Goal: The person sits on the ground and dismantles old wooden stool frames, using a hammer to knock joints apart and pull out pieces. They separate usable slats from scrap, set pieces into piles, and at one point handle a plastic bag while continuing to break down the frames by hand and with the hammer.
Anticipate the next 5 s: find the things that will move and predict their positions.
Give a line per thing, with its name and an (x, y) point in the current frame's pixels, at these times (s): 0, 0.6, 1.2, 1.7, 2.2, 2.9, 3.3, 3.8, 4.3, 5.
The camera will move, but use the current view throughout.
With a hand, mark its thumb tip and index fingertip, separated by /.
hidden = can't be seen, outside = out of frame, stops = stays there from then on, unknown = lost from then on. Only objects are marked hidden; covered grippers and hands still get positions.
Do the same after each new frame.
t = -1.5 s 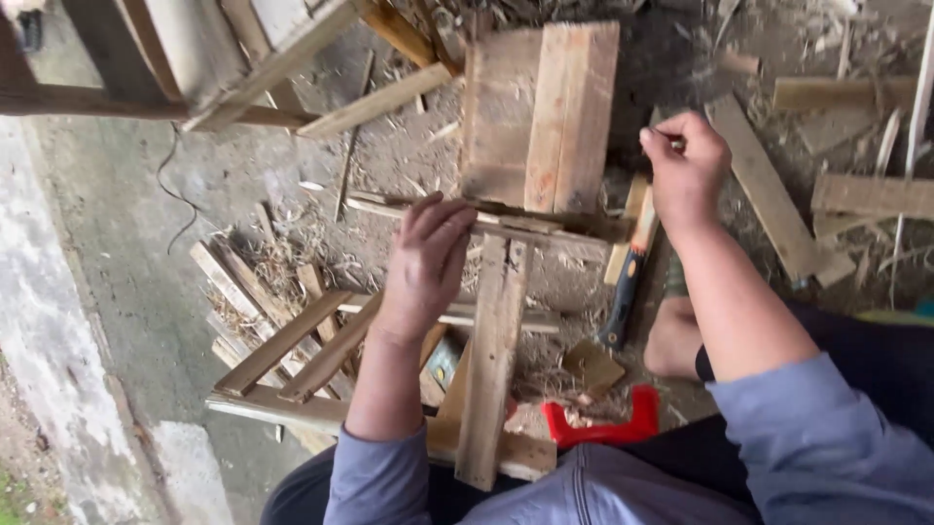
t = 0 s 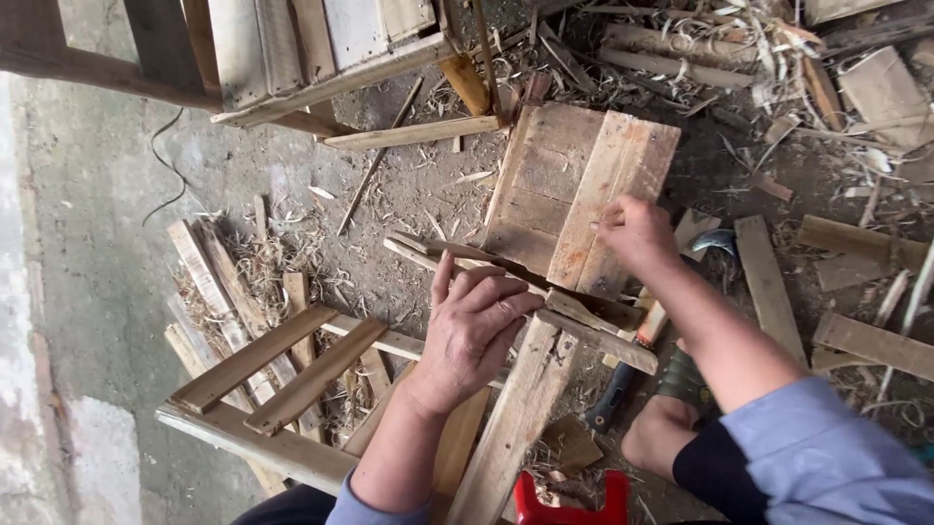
wooden slatted stool frame: (423, 372) (459, 309) (394, 375) (359, 416) (356, 410) (373, 406) (369, 430) (396, 442) (388, 429) (367, 438)
claw hammer with orange and black handle: (649, 328) (649, 328) (649, 328) (649, 328) (649, 328) (649, 328) (649, 328) (648, 323) (645, 317) (728, 378)
small metal nail: (595, 226) (587, 221) (544, 315) (511, 333) (494, 342) (521, 329) (540, 350) hidden hidden hidden
left hand: (527, 318)/(543, 303) (532, 287)/(549, 282) (510, 295)/(538, 293) (498, 326)/(503, 312) (506, 328)/(504, 316) (540, 325)/(532, 314) (537, 330)/(527, 342) (556, 331)/(544, 330) (551, 335)/(532, 334) (542, 345)/(525, 341)
right hand: (597, 230)/(602, 222) (600, 222)/(583, 217) (542, 322)/(549, 311) (519, 325)/(519, 331) (497, 332)/(499, 341) (500, 336)/(505, 345) (727, 412)/(741, 366) (619, 352)/(639, 342) (616, 345)/(641, 338) outside/(743, 471)

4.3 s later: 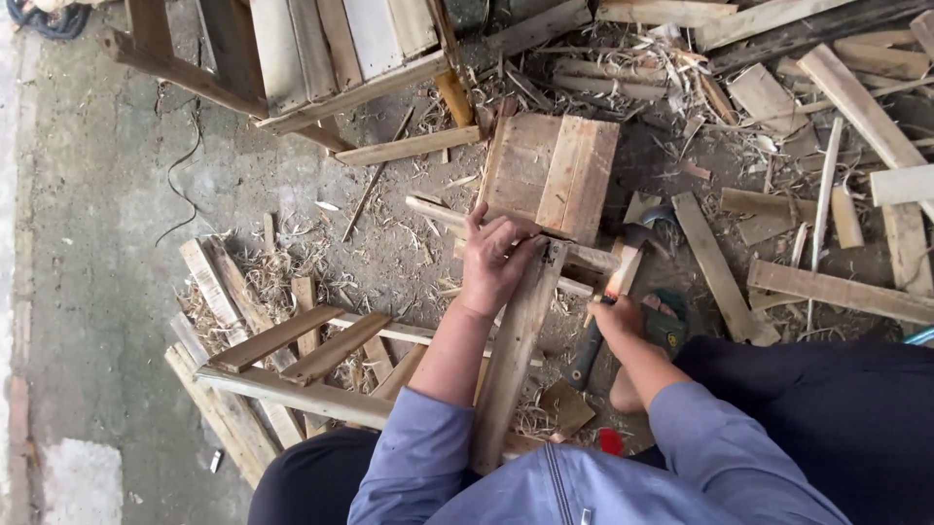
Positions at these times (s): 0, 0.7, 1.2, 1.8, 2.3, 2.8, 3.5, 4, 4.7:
wooden slatted stool frame: (423, 330) (399, 362) (397, 365) (393, 362) (401, 359) (389, 368) stops
claw hammer with orange and black handle: (614, 292) (679, 266) (673, 260) (689, 259) (690, 270) (693, 271) (678, 266) (687, 265) (702, 263)
left hand: (544, 239)/(530, 241) (539, 243)/(525, 245) (537, 248)/(529, 245) (496, 247)/(512, 217) (509, 253)/(500, 261) (521, 270)/(524, 252) (528, 254)/(528, 254) (531, 252)/(530, 243) (523, 254)/(518, 272)
right hand: (593, 308)/(613, 304) (675, 352)/(685, 297) (673, 343)/(674, 285) (684, 351)/(688, 290) (685, 363)/(680, 298) (682, 361)/(684, 298) (668, 347)/(665, 287) (665, 347)/(654, 295) (670, 349)/(666, 294)

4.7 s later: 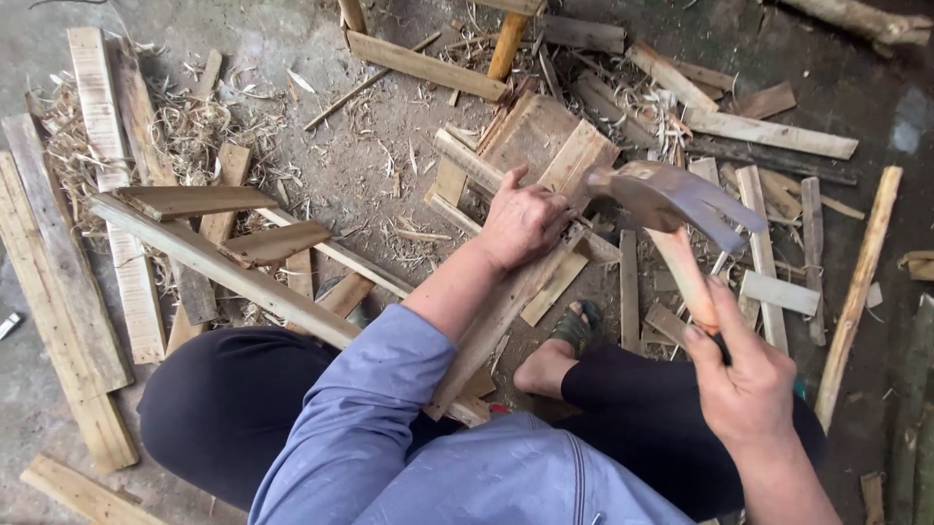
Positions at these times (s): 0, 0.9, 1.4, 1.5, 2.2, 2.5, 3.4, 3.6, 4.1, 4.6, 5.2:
claw hammer with orange and black handle: (692, 281) (660, 272) (678, 278) (683, 278) (657, 270) (668, 299) (650, 281) (638, 290) (648, 276) (658, 286) (679, 297)
left hand: (570, 215)/(552, 230) (565, 221)/(577, 202) (541, 218)/(522, 219) (539, 218)/(523, 217) (536, 218)/(526, 215) (529, 213)/(522, 217) (531, 222)/(522, 211) (531, 217)/(523, 213) (534, 214)/(518, 212) (540, 220)/(545, 211) (565, 235)/(563, 233)
right hand: (688, 332)/(710, 287) (670, 326)/(683, 273) (688, 338)/(705, 287) (694, 336)/(709, 287) (668, 325)/(680, 280) (675, 343)/(692, 308) (656, 321)/(668, 289) (658, 335)/(674, 304) (662, 327)/(675, 290) (664, 336)/(681, 298) (682, 347)/(702, 309)

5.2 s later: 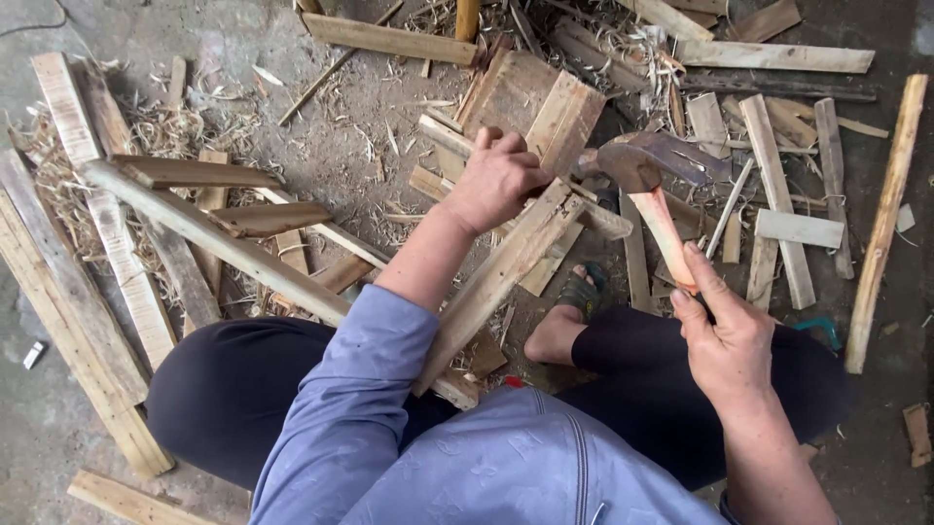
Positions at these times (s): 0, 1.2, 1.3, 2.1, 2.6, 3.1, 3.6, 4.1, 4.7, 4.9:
wooden slatted stool frame: (379, 251) (402, 254) (402, 253) (395, 258) (393, 259) (394, 259) (387, 250) (390, 257) stops
claw hammer with orange and black handle: (668, 242) (690, 297) (686, 298) (688, 275) (664, 265) (695, 273) (663, 280) (643, 273) (670, 278) (663, 268)
left hand: (545, 193)/(543, 192) (579, 224)/(560, 224) (578, 224)/(552, 226) (578, 219)/(574, 184) (576, 219)/(569, 186) (572, 217)/(567, 185) (573, 213)/(564, 182) stops
right hand: (677, 294)/(693, 252) (703, 351)/(708, 303) (699, 354)/(704, 308) (700, 340)/(713, 291) (675, 324)/(686, 283) (698, 333)/(720, 296) (673, 331)/(691, 304) (658, 328)/(671, 286) (675, 330)/(695, 299) (670, 325)/(688, 289)

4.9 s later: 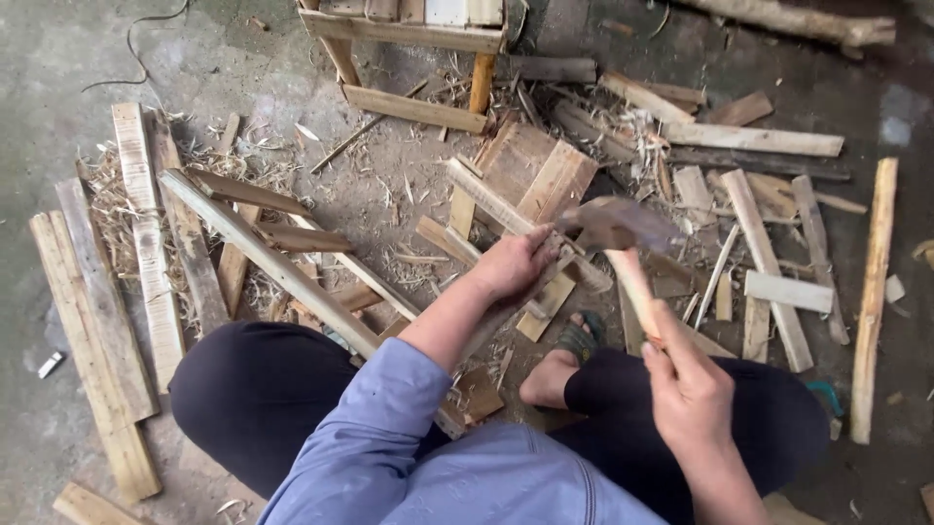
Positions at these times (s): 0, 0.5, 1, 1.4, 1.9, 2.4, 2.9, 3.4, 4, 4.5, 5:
wooden slatted stool frame: (400, 280) (398, 283) (398, 281) (397, 280) (398, 283) (396, 284) (393, 285) (395, 284) (421, 272) stops
claw hammer with orange and black handle: (639, 295) (665, 288) (654, 295) (663, 277) (627, 280) (637, 279) (676, 283) (635, 294) (656, 285) (672, 283) (676, 281)
right hand: (647, 349)/(660, 312) (667, 349)/(684, 311) (657, 347)/(672, 311) (668, 337)/(680, 295) (642, 331)/(643, 289) (659, 341)/(663, 293) (683, 341)/(705, 294) (655, 343)/(657, 298) (673, 339)/(677, 294) (693, 337)/(697, 294) (680, 329)/(692, 293)

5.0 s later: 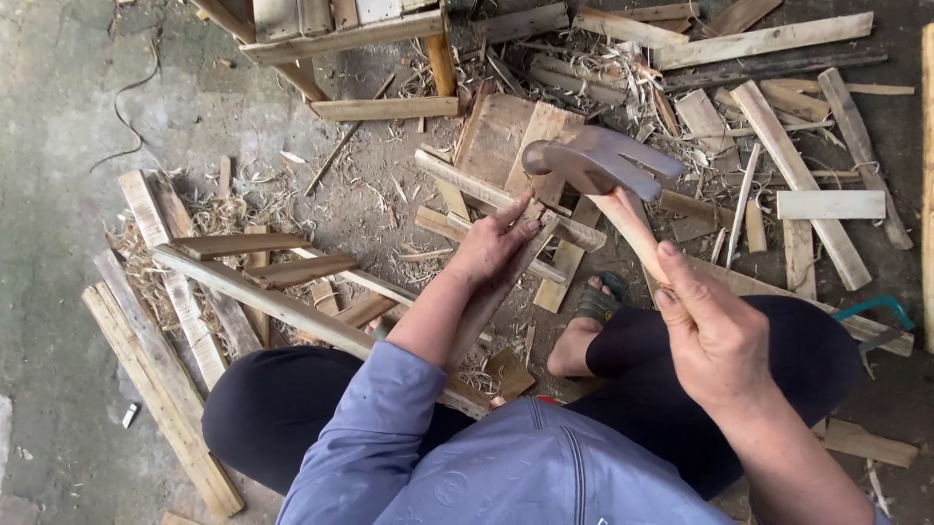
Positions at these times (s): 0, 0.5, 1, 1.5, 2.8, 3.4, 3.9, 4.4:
wooden slatted stool frame: (400, 283) (400, 288) (395, 281) (396, 292) (392, 292) (391, 295) (392, 283) (403, 302)
claw hammer with orange and black handle: (642, 244) (621, 253) (598, 236) (607, 242) (597, 244) (599, 229) (624, 212) (594, 264)
left hand: (539, 223)/(532, 192) (539, 224)/(530, 198) (542, 234)/(531, 209) (531, 228)/(526, 206) (519, 234)/(517, 205) (519, 229)/(515, 208) (515, 230)/(510, 196) (489, 295)/(478, 226)
right hand: (658, 292)/(658, 254) (649, 293)/(644, 254) (630, 293)/(617, 251) (642, 292)/(631, 242) (640, 284)/(636, 241) (633, 282)/(627, 234) (648, 277)/(649, 229) (577, 298)/(591, 291)

